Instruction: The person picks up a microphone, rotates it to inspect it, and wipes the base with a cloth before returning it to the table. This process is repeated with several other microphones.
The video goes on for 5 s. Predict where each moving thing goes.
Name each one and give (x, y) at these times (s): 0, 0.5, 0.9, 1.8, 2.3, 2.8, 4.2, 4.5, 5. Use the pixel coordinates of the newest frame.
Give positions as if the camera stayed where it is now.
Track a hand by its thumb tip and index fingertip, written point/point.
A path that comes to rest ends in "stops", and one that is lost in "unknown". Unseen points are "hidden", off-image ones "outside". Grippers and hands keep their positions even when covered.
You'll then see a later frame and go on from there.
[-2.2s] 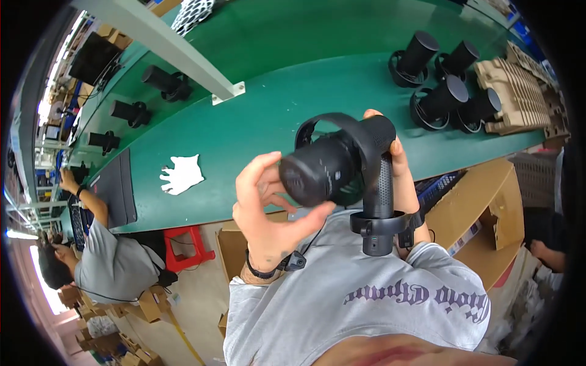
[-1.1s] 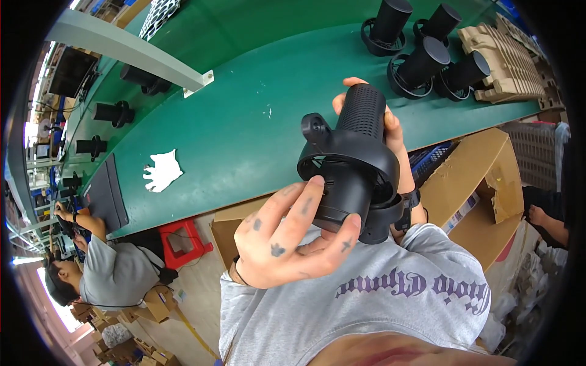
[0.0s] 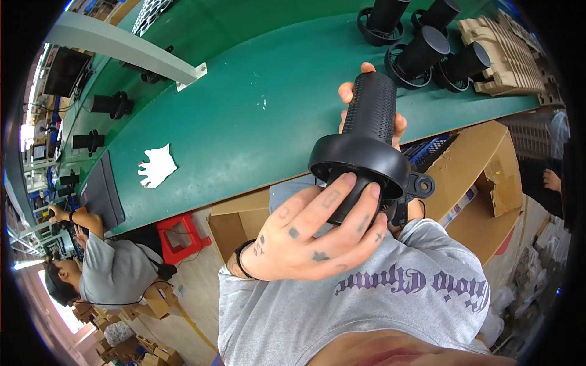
black microphone with shock mount: (362, 151) (369, 45) (365, 45) (375, 46) (357, 43) (312, 64) (275, 71) (271, 63) (309, 45)
black microphone with shock mount: (369, 176) (352, 147) (351, 150) (372, 162) (349, 134) (351, 148) (327, 135) (341, 143) (353, 127)
left hand: (352, 215)/(379, 217) (349, 210)/(311, 148) (352, 201)/(319, 160) (361, 208)/(391, 206) (309, 154)/(329, 157) (313, 169)/(378, 191) (288, 161)/(365, 194) (312, 171)/(379, 203) (312, 177)/(342, 168)
right hand: (413, 118)/(357, 64) (415, 75)/(388, 62) (413, 73)/(382, 67) (414, 78)/(385, 69) (413, 64)/(384, 56) (366, 63)/(342, 71) (327, 53)/(314, 67) (327, 53)/(305, 72) (392, 28)/(366, 3)

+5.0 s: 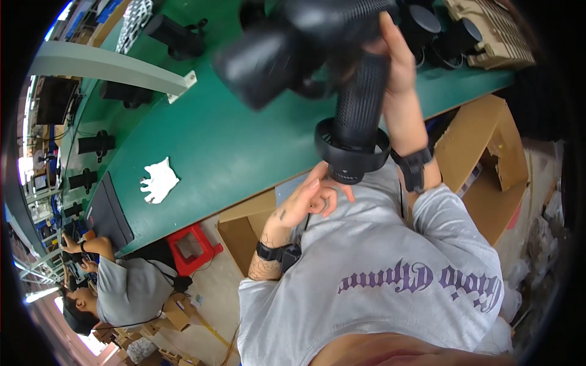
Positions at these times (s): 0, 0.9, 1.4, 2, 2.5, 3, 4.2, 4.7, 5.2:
black microphone with shock mount: (298, 41) (319, 18) stops
black microphone with shock mount: (355, 124) (376, 66) stops
black microphone with shock mount: (126, 93) (126, 93) (126, 93) (126, 93) (141, 19) (246, 148) (339, 160) (345, 166) (353, 185)
black microphone with shock mount: (176, 38) (176, 38) (176, 38) (176, 38) (199, 44) (331, 172) (392, 211) (398, 210) hidden
left hand: (317, 176)/(346, 162) (192, 118)/(191, 109) (187, 177)/(180, 170) (199, 182)/(198, 177) (190, 178)/(191, 174) (222, 204)/(190, 160) (339, 235)/(368, 235) (356, 242)/(368, 253) (313, 258)/(351, 252)
right hand: (383, 15)/outside (363, 56)/(361, 30) (289, 68)/(275, 33) (137, 50)/(111, 62) (180, 2)/outside (325, 89)/(303, 53) (381, 93)/(329, 49) (384, 101)/(321, 57) (377, 119)/(314, 74)

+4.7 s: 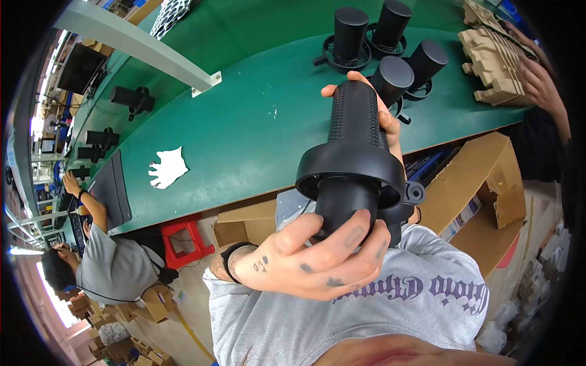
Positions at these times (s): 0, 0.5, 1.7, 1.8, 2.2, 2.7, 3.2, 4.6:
black microphone with shock mount: (352, 165) (357, 185) (372, 59) (368, 61) (350, 67) (312, 54) (299, 62) (431, 42)
black microphone with shock mount: (396, 220) hidden (357, 189) (357, 189) (351, 194) (346, 183) (347, 187) (456, 88)
left hand: (354, 236)/(365, 247) (311, 249)/(349, 247) (350, 242)/(316, 206) (347, 241)/(319, 209) (351, 241)/(355, 234) (346, 242)/(370, 241) (358, 259)/(352, 255) (270, 170)/(292, 157)
right hand: (391, 113)/(342, 71) (384, 129)/(334, 85) (430, 96)/(404, 66) (427, 95)/(402, 64) (407, 88)/(367, 66) (368, 79)/(329, 77) (361, 81)/(328, 65) (437, 40)/(438, 17)

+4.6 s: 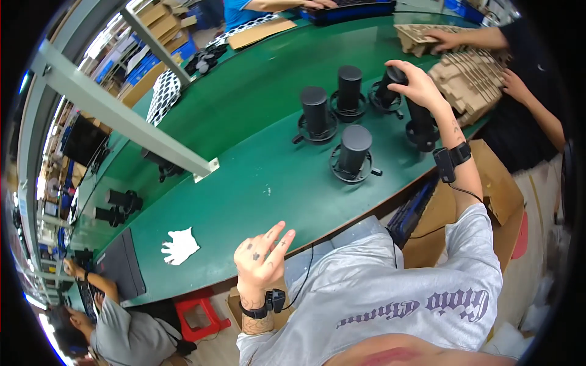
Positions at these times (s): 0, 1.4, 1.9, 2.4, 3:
black microphone with shock mount: (421, 124) (429, 136) hidden hidden hidden
black microphone with shock mount: (165, 165) (293, 269) (338, 273) (334, 270) (341, 267)
left hand: (270, 245)/(286, 232) (287, 292)/(282, 288) (317, 308)/(312, 300) (317, 313)/(314, 304) (290, 288)/(284, 275)
right hand: (394, 84)/(391, 60) (316, 220)/(293, 226) (355, 253)/(356, 251) (356, 268)/(354, 256) (361, 260)/(371, 258)

